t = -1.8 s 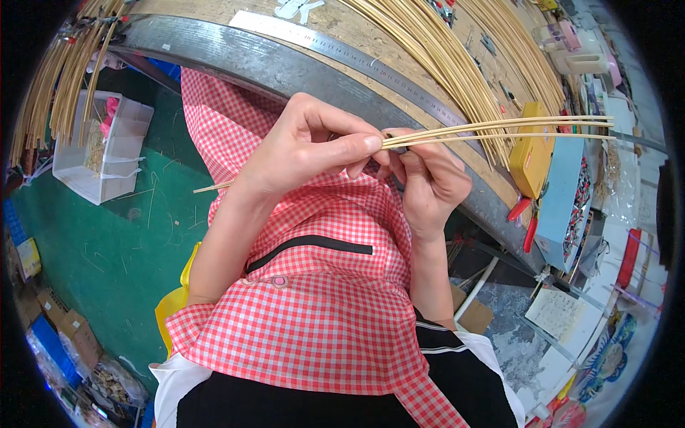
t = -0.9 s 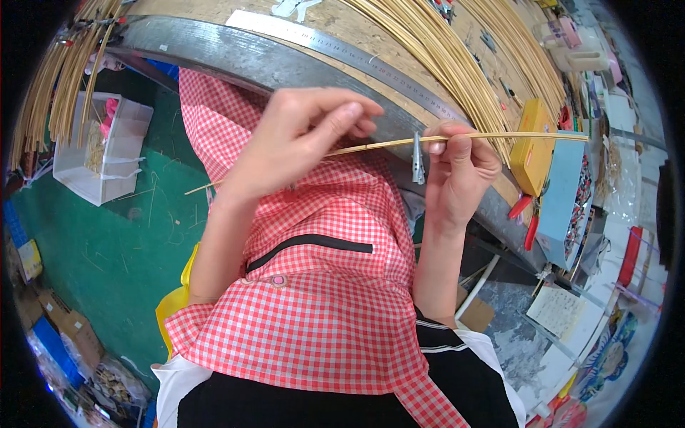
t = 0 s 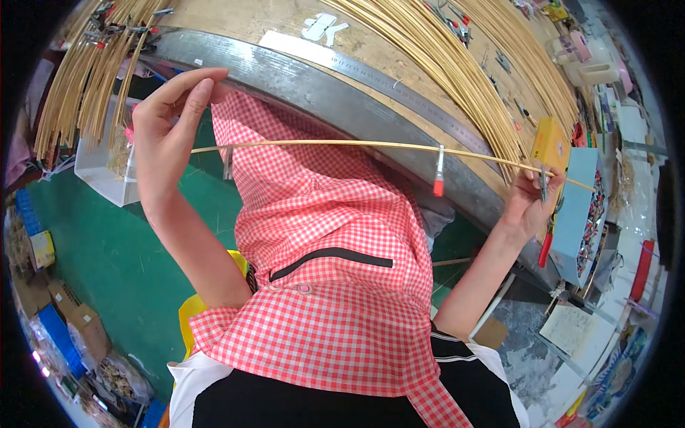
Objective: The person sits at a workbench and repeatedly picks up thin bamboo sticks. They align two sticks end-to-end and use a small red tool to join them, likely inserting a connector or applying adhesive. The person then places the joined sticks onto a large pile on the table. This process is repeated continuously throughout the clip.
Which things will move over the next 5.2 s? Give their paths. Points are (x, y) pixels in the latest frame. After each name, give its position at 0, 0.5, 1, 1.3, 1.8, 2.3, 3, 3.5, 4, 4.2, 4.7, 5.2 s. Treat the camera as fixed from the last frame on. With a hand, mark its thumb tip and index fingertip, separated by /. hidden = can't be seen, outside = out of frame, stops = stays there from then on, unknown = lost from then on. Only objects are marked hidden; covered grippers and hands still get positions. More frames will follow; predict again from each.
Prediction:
bamboo stick bundle with three metal clips: (391, 144) (408, 133) hidden hidden hidden hidden hidden hidden hidden hidden hidden hidden
pile of clipped bamboo stick bundles: (94, 56) (94, 56) (94, 56) (94, 56) outside outside outside outside outside stops
left hand: (210, 82)/(221, 73) (242, 114)/(240, 100) unknown
right hand: (565, 183)/(555, 175) (571, 201)/(568, 192) (553, 173)/(540, 160) (546, 171)/(532, 158) (538, 160)/(522, 150) (536, 164)/(518, 156) (536, 167)/(517, 160) (521, 154)/(499, 149) (489, 146)/(470, 144) (489, 144)/(469, 143) stops

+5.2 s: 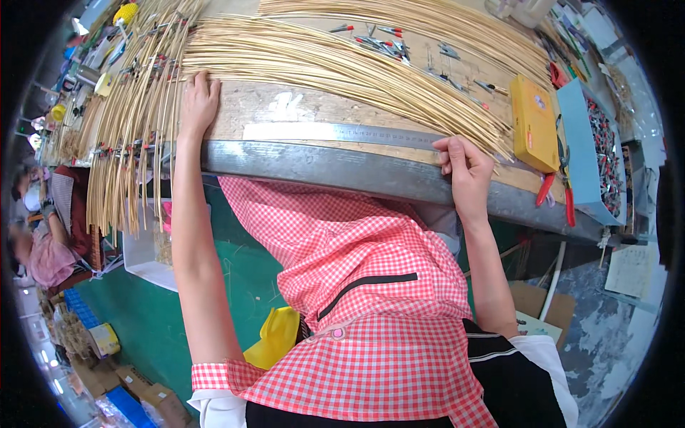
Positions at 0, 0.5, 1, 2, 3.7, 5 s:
left hand: (217, 80)/(205, 70) (215, 81)/(204, 72) (215, 82)/(205, 73) (217, 82)/(207, 74) (131, 72)/(130, 75) (90, 87)/(90, 86)

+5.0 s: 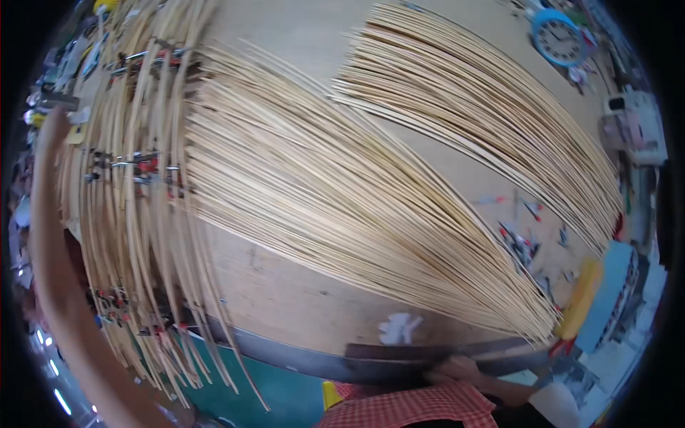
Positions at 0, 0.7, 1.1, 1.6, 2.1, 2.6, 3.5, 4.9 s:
bunch of white paper labels: hidden hidden (489, 327) (643, 261) (620, 243) stops
right hand: (430, 388)/(418, 378) (411, 381)/(415, 368) (505, 380)/(494, 376) (636, 297)/(636, 288) (526, 362)/(538, 358) (529, 360)/(536, 355) (538, 351)/(545, 343) (543, 346)/(550, 338)

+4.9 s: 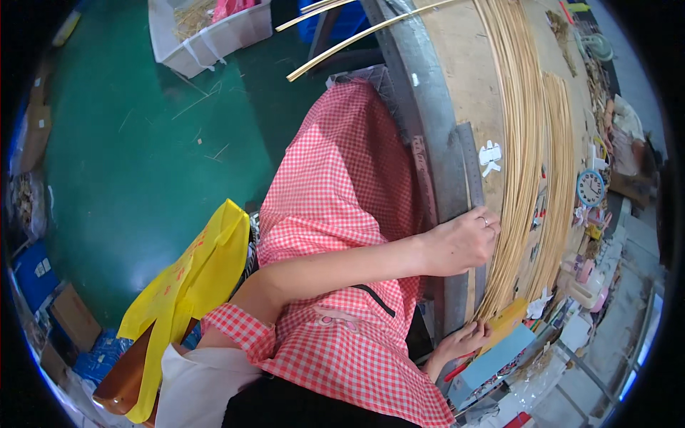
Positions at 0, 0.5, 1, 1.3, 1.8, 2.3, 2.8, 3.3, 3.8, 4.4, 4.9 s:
left hand: (473, 255)/(480, 243) (463, 252)/(475, 244) (461, 238)/(473, 225) (464, 227)/(481, 217) (480, 212)/(494, 198) (481, 206)/(490, 193) (483, 212)/(493, 201) (481, 212)/(488, 203) (480, 211)/(485, 203) (487, 222)/(486, 217) (504, 254)/(504, 246)
right hand: (476, 325)/(480, 323) (453, 326)/(473, 320) (437, 330)/(458, 324) (432, 329)/(461, 318) (453, 320)/(476, 315) (462, 319)/(477, 317) (463, 317)/(476, 315) (464, 317)/(476, 315) (462, 318)/(475, 316) (471, 320)/(480, 315) (481, 330)/(490, 322)

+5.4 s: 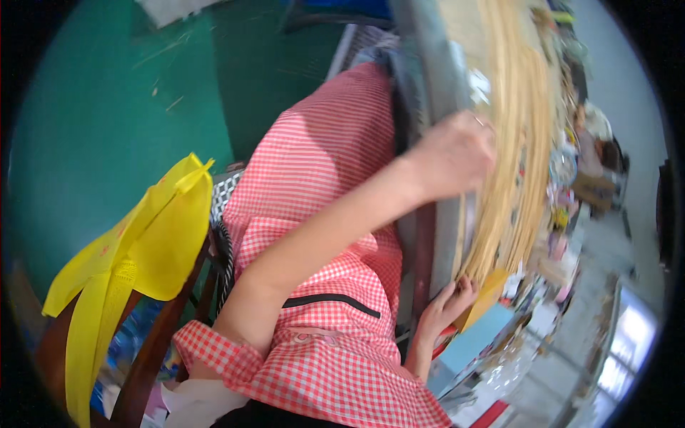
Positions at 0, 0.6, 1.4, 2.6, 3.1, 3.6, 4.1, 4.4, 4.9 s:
small bunch of thin bamboo sticks: hidden hidden (515, 165) (451, 198) (446, 206) (443, 212) (433, 209) (442, 214) (478, 228)
left hand: (477, 164)/(477, 156) (469, 147)/(467, 140) (459, 253)/(465, 254) (454, 216)/(451, 205) (445, 200)/(443, 194) (446, 204)/(443, 197) (441, 197)/(441, 193) (451, 207)/(451, 199) (489, 223)/(486, 219)
right hand: (452, 285)/(462, 278) (445, 273)/(460, 270) (513, 230)/(514, 230) (425, 286)/(418, 279) (431, 286)/(436, 280) (420, 289)/(433, 282) (449, 270)/(457, 262) (457, 239)/(461, 236) (462, 278)/(464, 277)

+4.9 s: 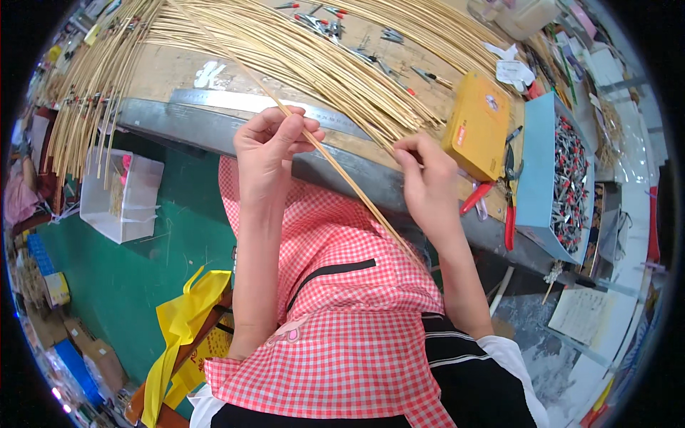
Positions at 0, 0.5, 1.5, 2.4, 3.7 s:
small bunch of thin bamboo sticks: (300, 126) (305, 151) (293, 171) (411, 166) (451, 127)
left hand: (293, 114)/(299, 109) (302, 149)/(305, 146) (287, 165)/(286, 164) (385, 195)/(385, 167) (401, 176)/(402, 165)
right hand: (400, 153)/(401, 150) (412, 225)/(414, 222) (382, 228)/(385, 222) (410, 186)/(409, 173) (434, 141)/(432, 130)

